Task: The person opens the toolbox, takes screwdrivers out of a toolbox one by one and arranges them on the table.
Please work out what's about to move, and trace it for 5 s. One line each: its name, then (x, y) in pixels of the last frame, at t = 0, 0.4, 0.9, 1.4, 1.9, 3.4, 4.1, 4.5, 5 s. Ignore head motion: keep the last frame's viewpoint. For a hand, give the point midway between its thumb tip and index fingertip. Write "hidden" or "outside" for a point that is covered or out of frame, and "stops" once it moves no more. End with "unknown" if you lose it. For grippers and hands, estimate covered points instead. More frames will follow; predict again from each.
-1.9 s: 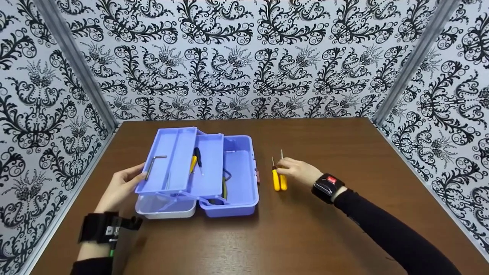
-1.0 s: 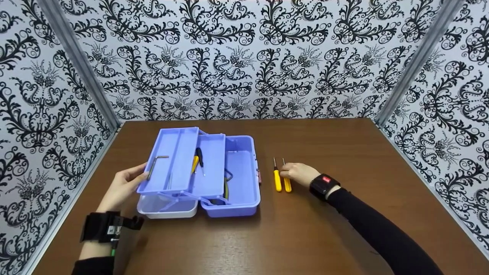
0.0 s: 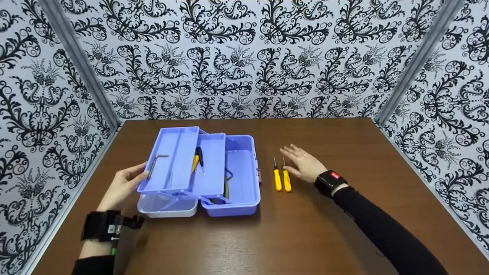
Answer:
yellow-handled screwdriver: (194, 167) (194, 167) (194, 167) (194, 167) (194, 167) (194, 174) (199, 179) (204, 176) (219, 168)
right hand: (284, 161) (278, 155) (254, 153) (228, 161) (207, 170) (202, 171) (207, 169) (213, 164) (228, 160)

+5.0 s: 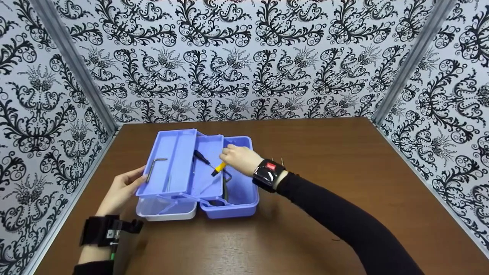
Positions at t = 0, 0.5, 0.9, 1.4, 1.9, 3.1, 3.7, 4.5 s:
yellow-handled screwdriver: (217, 170) (233, 158) (250, 150) (272, 153) (293, 166) (294, 177) (294, 177) (289, 177)
right hand: (226, 162) (246, 158) (260, 161) (279, 166) (297, 179) (297, 188) (297, 186) (302, 164)

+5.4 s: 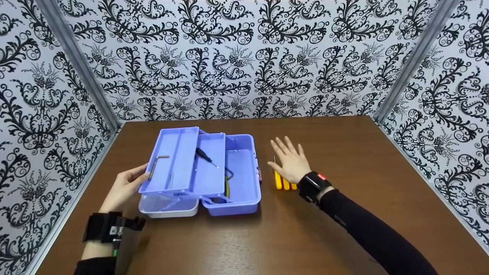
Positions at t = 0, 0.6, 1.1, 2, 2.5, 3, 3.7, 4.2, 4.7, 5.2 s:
small black screwdriver: (206, 157) (206, 157) (206, 157) (201, 153) (202, 153) (205, 153) (210, 153) (235, 143) (255, 151) (284, 165)
right hand: (271, 153) (236, 155) (214, 164) (209, 163) (209, 164) (210, 168) (211, 155) (235, 140) (254, 148) (283, 163)

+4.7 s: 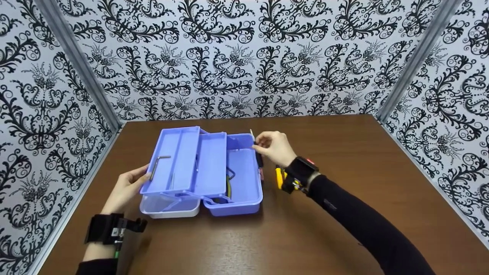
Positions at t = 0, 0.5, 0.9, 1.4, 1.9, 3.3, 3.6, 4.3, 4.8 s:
small black screwdriver: (257, 150) (286, 165) (300, 171) (303, 177) stops
left hand: (153, 171) (153, 171) (153, 172) (152, 172) (152, 171) (147, 171) (152, 182) (150, 187) (151, 182)
right hand: (255, 148) (285, 162) (299, 168) (302, 174) (302, 175) (263, 169) (257, 175) (257, 178) (261, 179)

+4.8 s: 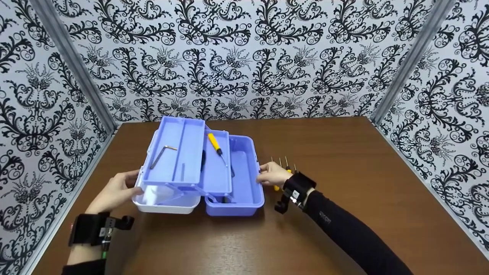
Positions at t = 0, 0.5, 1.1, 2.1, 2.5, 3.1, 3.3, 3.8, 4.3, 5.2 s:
long black screwdriver: (203, 162) (203, 162) (203, 162) (203, 162) (203, 162) (203, 162) (211, 176) (208, 168) (202, 174) (225, 158)
yellow-handled screwdriver: (217, 148) (217, 148) (217, 148) (217, 148) (217, 148) (217, 148) (217, 148) (215, 152) (206, 153) hidden
left hand: (146, 183) (146, 185) (145, 193) (144, 185) (143, 171) (146, 174) stops
right hand: (257, 180) (256, 180) (252, 179) (251, 177) (237, 167) (212, 169) (211, 170) (208, 173) (202, 172) (223, 156)

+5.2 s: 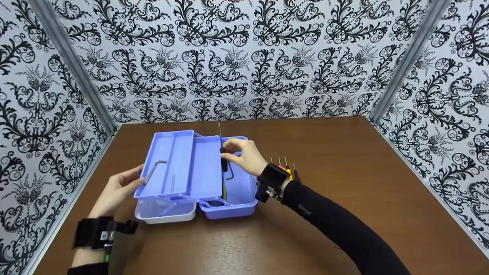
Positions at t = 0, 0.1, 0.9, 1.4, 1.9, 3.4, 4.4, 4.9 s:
long black screwdriver: (223, 154) (226, 153) (260, 158) (284, 167) (298, 173) (304, 177) stops
right hand: (223, 155) (226, 154) (260, 158) (284, 168) (299, 173) (307, 174) (266, 167) (257, 172)

